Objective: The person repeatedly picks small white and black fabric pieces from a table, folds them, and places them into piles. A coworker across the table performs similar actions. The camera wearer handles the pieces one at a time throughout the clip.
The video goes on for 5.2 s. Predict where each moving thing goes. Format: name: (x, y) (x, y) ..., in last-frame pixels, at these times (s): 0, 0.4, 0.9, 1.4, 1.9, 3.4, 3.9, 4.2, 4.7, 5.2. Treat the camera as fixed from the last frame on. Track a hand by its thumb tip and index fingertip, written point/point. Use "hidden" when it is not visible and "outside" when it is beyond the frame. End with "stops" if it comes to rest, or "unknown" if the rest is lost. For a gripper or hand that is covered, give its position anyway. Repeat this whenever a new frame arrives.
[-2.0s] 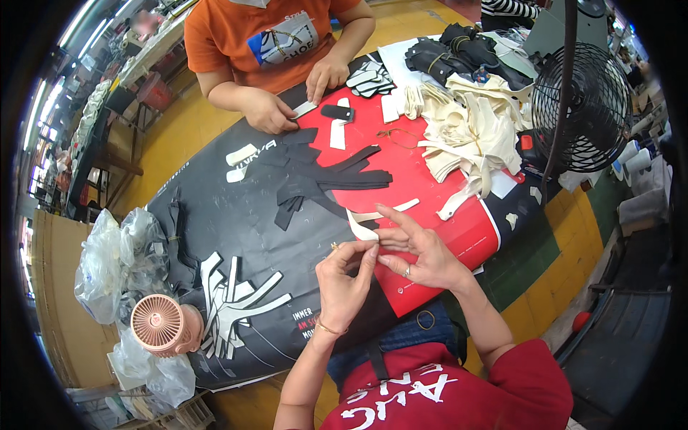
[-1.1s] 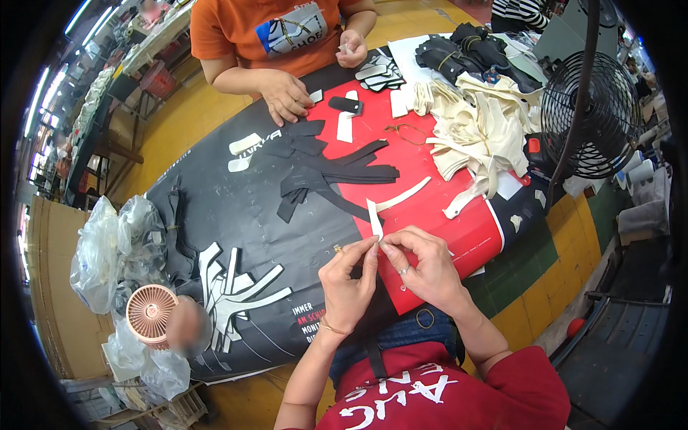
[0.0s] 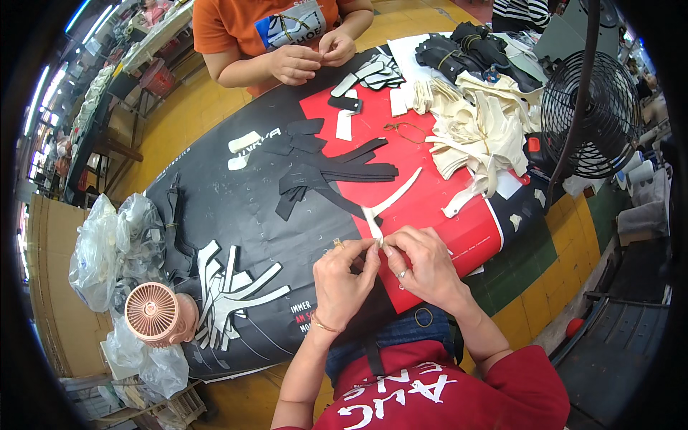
white Y-shaped fabric piece: (371, 217) (318, 225) (276, 281) (371, 275) (433, 247) (352, 275) stops
white Y-shaped fabric piece: hidden (480, 199) (484, 177) (467, 177) stops
black Y-shaped fabric piece: hidden hidden hidden hidden (308, 178) (356, 291) (354, 293) (352, 293) (352, 280) (352, 279)
left hand: (372, 246)/(370, 242) (281, 248)/(289, 252) (253, 292)/(260, 291) (341, 282)/(339, 277) (302, 186)/(290, 176) (340, 320)/(336, 306) (340, 319)/(336, 305) (341, 320)/(334, 304) (345, 317)/(334, 297) (344, 319)/(332, 299)
right hand: (390, 249)/(390, 244) (516, 210)/(504, 212) (451, 189)/(459, 196) (378, 279)/(370, 274) (427, 251)/(423, 246) (344, 281)/(354, 274) (344, 281)/(354, 275) (345, 281)/(355, 275) (352, 274)/(353, 253) (360, 269)/(358, 245)

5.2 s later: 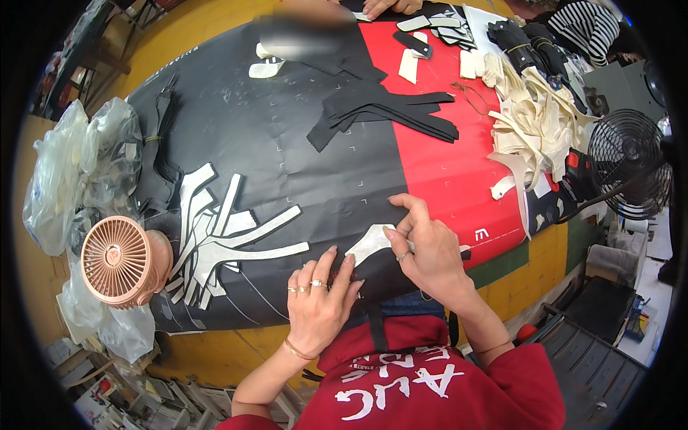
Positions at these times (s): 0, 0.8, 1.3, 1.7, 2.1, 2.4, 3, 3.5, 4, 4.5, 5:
white Y-shaped fabric piece: (377, 236) (388, 233) (384, 234) (384, 233) (337, 231) (342, 229) (344, 228) (343, 229) (339, 231) (334, 259) (203, 223)
black Y-shaped fabric piece: (377, 240) (388, 237) (385, 237) (384, 237) (337, 233) (342, 231) (344, 230) (342, 231) (339, 234) (341, 263) (202, 227)
left hand: (355, 284)/(349, 259) (392, 289)/(378, 230) unknown
right hand: (391, 230)/(395, 203) (405, 236)/(420, 200) (425, 242)/(439, 214) (423, 242)/(434, 222) (387, 228)/(396, 199) (426, 228)/(433, 204) (428, 222)/(444, 201) (432, 224)/(455, 200) (448, 231)/(451, 211) (437, 211)/(442, 197) (358, 103)/(374, 87)

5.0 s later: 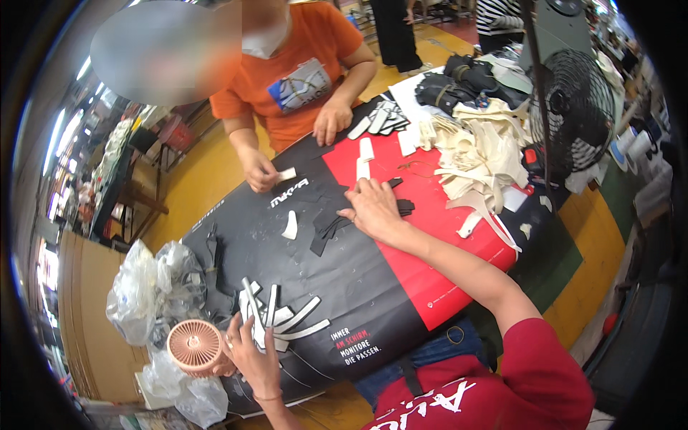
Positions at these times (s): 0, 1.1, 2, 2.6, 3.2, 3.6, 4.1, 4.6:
white Y-shaped fabric piece: (256, 317) (264, 336) stops
white Y-shaped fabric piece: (474, 200) (483, 204) (413, 262) (411, 268) (400, 298) (387, 323) (357, 280) (357, 279)
black Y-shaped fabric piece: (256, 319) (264, 337) stops
black Y-shaped fabric piece: (335, 218) (365, 274) (365, 274) (365, 274) (365, 274) (365, 274) (367, 292) (366, 293)
left hand: (271, 331)/(254, 320) (388, 330)/(373, 304) (402, 300)/(402, 287) (410, 302)/(408, 289) (382, 323)/(378, 318) (380, 333)/(371, 328) (374, 322)/(358, 308) (376, 322)/(359, 306)
right hand: (343, 212)/(350, 196) (476, 206)/(476, 197) (414, 295)/(416, 286) (418, 299)/(420, 292) (399, 311)/(393, 301) (397, 323)/(388, 317) (356, 285)/(364, 279) (355, 284)/(365, 278)

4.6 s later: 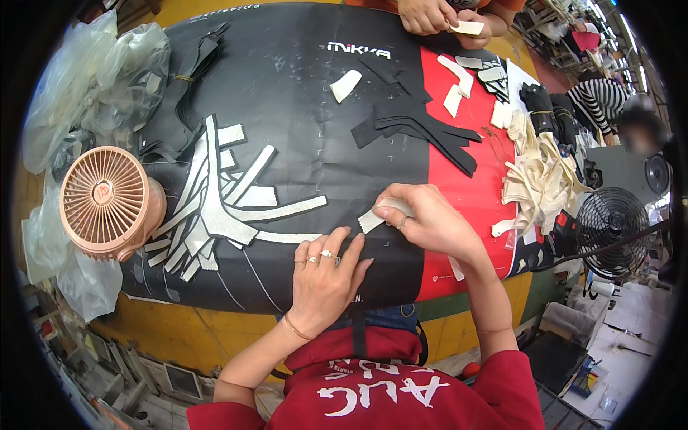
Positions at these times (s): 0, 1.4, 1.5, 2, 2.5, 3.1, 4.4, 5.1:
white Y-shaped fabric piece: (388, 206) (386, 204) (386, 204) (389, 201) (386, 210) (385, 211) (369, 217) (368, 219)
black Y-shaped fabric piece: (376, 224) (386, 207) (386, 207) (389, 204) (386, 214) (383, 214) (368, 219) (368, 221)
left hand: (364, 262)/(360, 235) (361, 264)/(359, 226) (360, 264)/(359, 226) (388, 263)/(389, 211) (393, 267)/(383, 207) (394, 272)/(396, 220) (415, 292)/(416, 231) (413, 291)/(414, 230)
right hand: (377, 209)/(382, 206) (400, 201)/(413, 170) (400, 201)/(413, 170) (399, 204)/(411, 172) (429, 237)/(438, 209) (431, 238)/(441, 218) (455, 233)/(473, 214) (446, 235)/(470, 228)

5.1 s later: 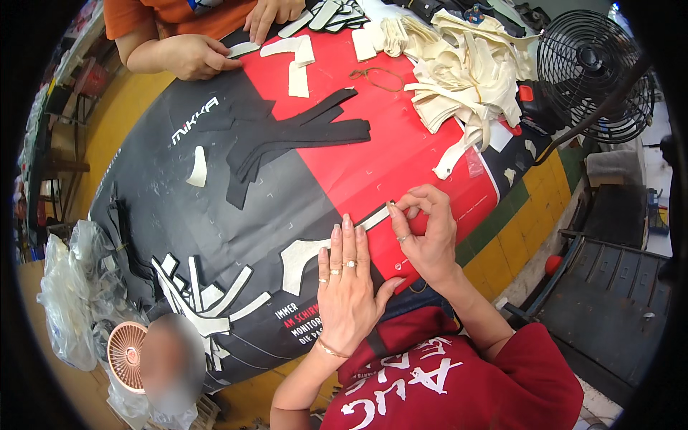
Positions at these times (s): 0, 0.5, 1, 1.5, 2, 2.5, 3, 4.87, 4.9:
white Y-shaped fabric piece: (298, 255) (296, 250) (299, 271) (259, 286) (190, 304) stops
black Y-shaped fabric piece: (298, 257) (296, 253) (300, 275) (262, 288) (190, 308) stops
bunch of cream fabric pieces: (462, 81) (462, 81) (462, 81) (462, 81) (462, 81) (448, 67) (450, 73) (457, 92) (457, 92)
left hand: (398, 279)/(356, 227) (398, 277)/(354, 226) (331, 275)/(321, 266) (284, 296)/(282, 289) (211, 346)/(195, 344) (199, 374)/(179, 375) (195, 376)/(173, 376) (455, 125)/(464, 114) (455, 129)/(464, 115)
right hand: (392, 209)/(408, 189) (401, 197)/(419, 174) (397, 204)/(397, 197) (439, 168)/(442, 155) (472, 55)/(486, 37) (457, 21)/(466, 12) (456, 18)/(482, 13) (474, 162)/(486, 143) (476, 161)/(488, 142)

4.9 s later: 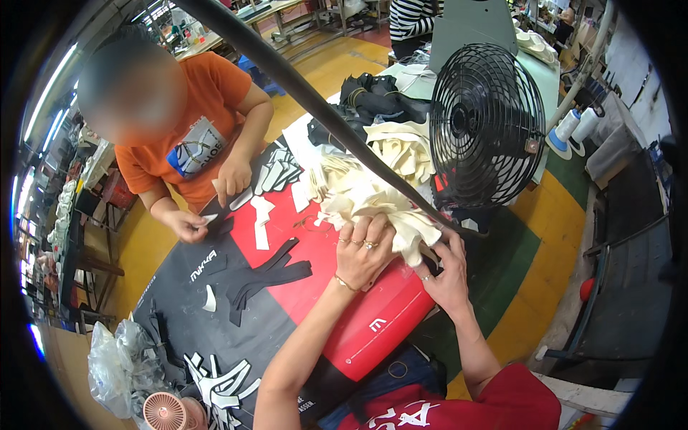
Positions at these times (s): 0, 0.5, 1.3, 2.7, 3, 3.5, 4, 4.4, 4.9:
bunch of cream fabric pieces: (380, 210) (361, 201) (378, 214) stops
white Y-shaped fabric piece: hidden (411, 240) (398, 332) (321, 297) (326, 301) (328, 303) (333, 305) (301, 310) (312, 337)
white Y-shaped fabric piece: hidden hidden hidden hidden hidden hidden hidden (406, 253) (388, 279)
left hand: (387, 241)/(387, 229) (359, 247)/(368, 226) (401, 343)/(385, 316) (315, 329)/(319, 321) (321, 329)/(321, 321) (324, 329)/(323, 322) (320, 326)/(322, 322) (281, 334)/(283, 333) (293, 368)/(286, 365)
right hand: (413, 261)/(423, 239) (414, 237)/(416, 211) (391, 318)/(389, 304) (326, 331)/(326, 324) (329, 328)/(330, 322) (331, 327)/(332, 324) (340, 325)/(343, 322) (448, 237)/(438, 243) (322, 333)/(300, 289)

